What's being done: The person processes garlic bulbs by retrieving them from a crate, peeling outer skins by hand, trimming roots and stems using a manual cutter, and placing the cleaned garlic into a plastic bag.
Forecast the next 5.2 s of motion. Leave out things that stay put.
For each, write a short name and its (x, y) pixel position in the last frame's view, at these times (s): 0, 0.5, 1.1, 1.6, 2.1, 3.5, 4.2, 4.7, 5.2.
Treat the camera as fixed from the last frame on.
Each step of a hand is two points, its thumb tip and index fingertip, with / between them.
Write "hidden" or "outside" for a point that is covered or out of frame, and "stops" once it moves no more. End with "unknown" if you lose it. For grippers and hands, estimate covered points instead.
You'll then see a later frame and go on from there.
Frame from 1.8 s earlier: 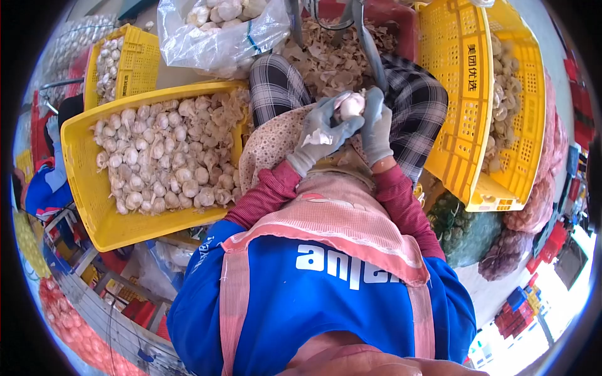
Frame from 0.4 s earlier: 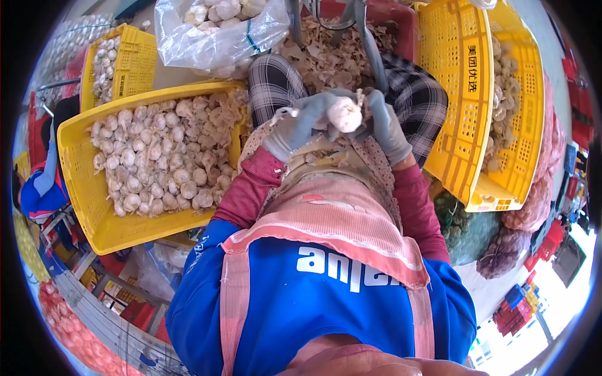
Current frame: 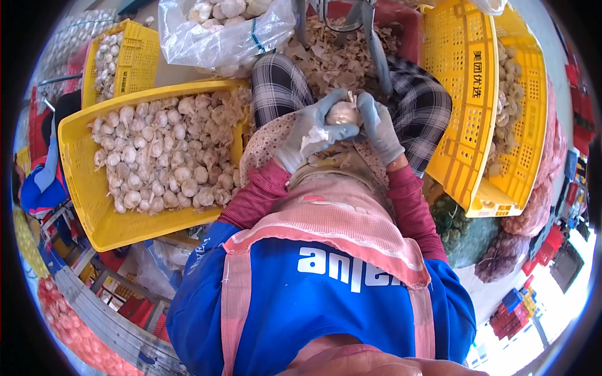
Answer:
white garlic bulb: (343, 115) (348, 111) (348, 104) (336, 59) (342, 46) hidden hidden hidden hidden
white garlic bulb: hidden hidden hidden hidden hidden hidden (231, 118) (284, 79) (340, 54)
metal lever garlic cutter: (368, 31) (368, 31) (368, 31) (373, 25) (373, 16) (383, 24) (399, 26) (384, 17) (375, 15)
left hand: (357, 132)/(347, 92) (348, 122)/(345, 93) (354, 116)/(354, 82) (339, 75)/(335, 43) (356, 57)/(340, 32) (198, 101)/(201, 95) (214, 122)/(226, 119) (254, 76)/(284, 70) (322, 49)/(336, 43)
right hand: (360, 99)/(350, 107) (352, 116)/(353, 100) (378, 96)/(354, 109) (380, 72)/(378, 72) (406, 83)/(393, 85) (371, 75)/(381, 69) (376, 74)/(380, 64) (375, 82)/(377, 74) (400, 94)/(387, 90)

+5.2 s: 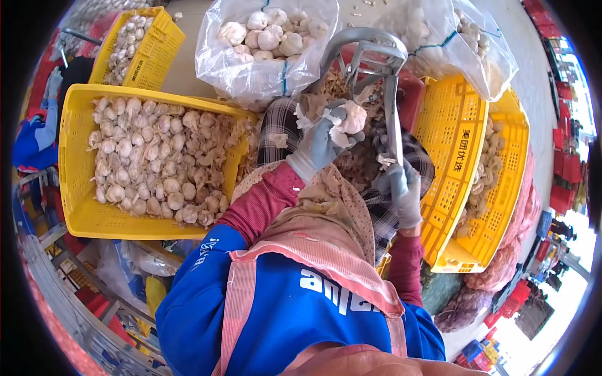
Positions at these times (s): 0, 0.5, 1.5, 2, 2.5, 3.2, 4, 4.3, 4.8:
white garlic bulb: (351, 118) (338, 132) (351, 129) (354, 115) (357, 120) (353, 120) (355, 115) (353, 114) (348, 111)
left hand: (338, 110)/(349, 106) (336, 138)/(340, 116) (357, 144)/(352, 112) (337, 111)/(352, 98) (330, 108)/(359, 116) (335, 111)/(356, 108) (340, 113)/(350, 103) (356, 126)/(351, 100) (351, 119)/(341, 99)
right hand: (393, 163)/(382, 157) (377, 157)/(395, 140) (368, 145)/(371, 133) (393, 148)/(380, 147) (397, 156)/(385, 151) (395, 147)/(381, 145) (371, 140)/(371, 132) (393, 155)/(382, 151) (392, 162)/(388, 155)

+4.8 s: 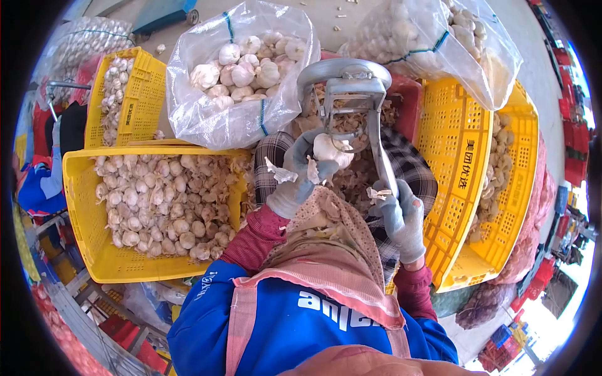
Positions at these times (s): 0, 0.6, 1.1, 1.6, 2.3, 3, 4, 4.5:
white garlic bulb: (333, 150) (336, 156) (337, 152) (356, 186) (350, 191) (344, 192) (351, 197) (345, 199)
left hand: (334, 163)/(326, 134) (328, 168)/(345, 146) (316, 152)/(336, 136) (342, 185)/(344, 178) (346, 205)/(346, 187) (345, 215)/(349, 191) (357, 222)/(359, 199) (339, 191)/(341, 180)
right hand: (386, 197)/(382, 188) (384, 200)/(390, 189) (369, 178)/(376, 165) (364, 211)/(366, 182) (373, 193)/(347, 191) (362, 193)/(347, 199) (372, 191)/(349, 201) (363, 193)/(348, 204)

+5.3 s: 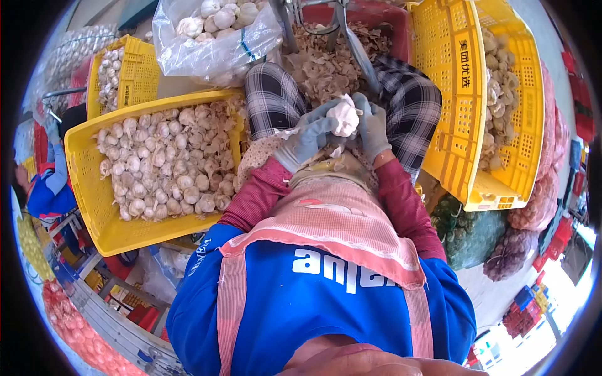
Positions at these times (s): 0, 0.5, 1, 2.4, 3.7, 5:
white garlic bulb: (342, 118) (325, 114) (256, 43) (209, 27) stops
white garlic bulb: hidden hidden hidden (204, 121) (324, 63) (355, 122)
metal lever garlic cutter: (345, 28) (345, 28) (345, 28) (345, 28) (342, 9) (337, 19)
left hand: (333, 119)/(345, 102) (313, 108)/(325, 93) (227, 57)/(261, 35) (195, 121)/(204, 119) (315, 65)/(318, 54) (336, 104)/(348, 110)
right hand: (357, 95)/(349, 106) (336, 107)/(332, 101) (348, 98)/(345, 98) (315, 107)/(317, 85) (407, 67)/(376, 68) (373, 101)/(353, 111)

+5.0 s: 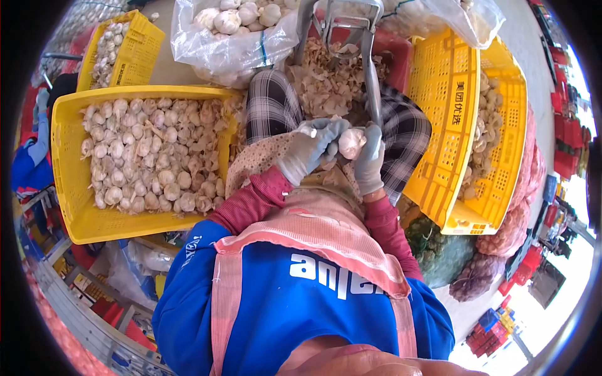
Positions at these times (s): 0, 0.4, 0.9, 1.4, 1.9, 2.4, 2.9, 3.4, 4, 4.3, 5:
white garlic bulb: (352, 143) (356, 124) (353, 131) (341, 141) (339, 88) (342, 75) (343, 74) (330, 82) (339, 73) (337, 67) (343, 124)
metal lever garlic cutter: (367, 47) (367, 47) (367, 47) (367, 47) (368, 39) (372, 32) (370, 34) (366, 48) (371, 39) (367, 50) (367, 50)
left hand: (339, 124)/(347, 131) (347, 131)/(350, 114) (349, 143)/(351, 120) (334, 143)/(339, 128) (336, 99)/(315, 55) (337, 80)/(316, 42) (326, 66)/(329, 47) (315, 82)/(326, 59) (326, 70)/(333, 53) (320, 64)/(340, 50) (343, 120)/(347, 120)
right hand: (371, 127)/(350, 132) (366, 123)/(363, 115) (373, 117)/(356, 119) (365, 119)/(362, 116) (375, 93)/(391, 83) (391, 113)/(379, 108) (388, 111)/(375, 109) (377, 93)/(364, 93) (391, 114)/(385, 109) (369, 108)/(370, 101) (364, 121)/(353, 119)

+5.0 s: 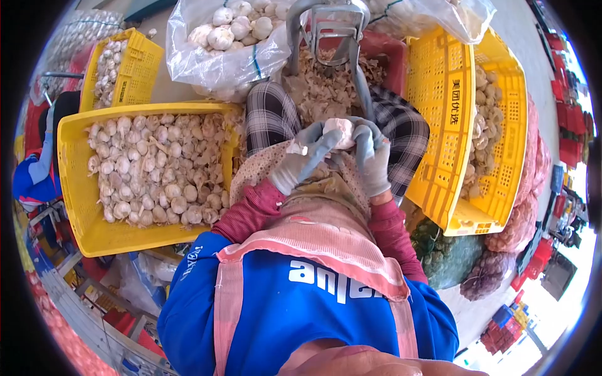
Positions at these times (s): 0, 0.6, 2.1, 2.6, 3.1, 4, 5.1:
white garlic bulb: (339, 133) (345, 145) hidden hidden hidden hidden hidden
white garlic bulb: hidden hidden hidden (244, 131) (323, 132) (324, 76) (352, 151)
left hand: (337, 129)/(343, 128) (348, 161)/(352, 134) (212, 128)/(207, 120) (254, 142)/(239, 110) (332, 141)/(328, 123) (324, 76)/(327, 71) (343, 138)/(350, 136)
right hand: (359, 128)/(349, 127) (357, 129)/(343, 141) (326, 128)/(320, 138) (292, 125)/(284, 124) (331, 134)/(330, 138) (348, 90)/(351, 77) (351, 164)/(353, 139)

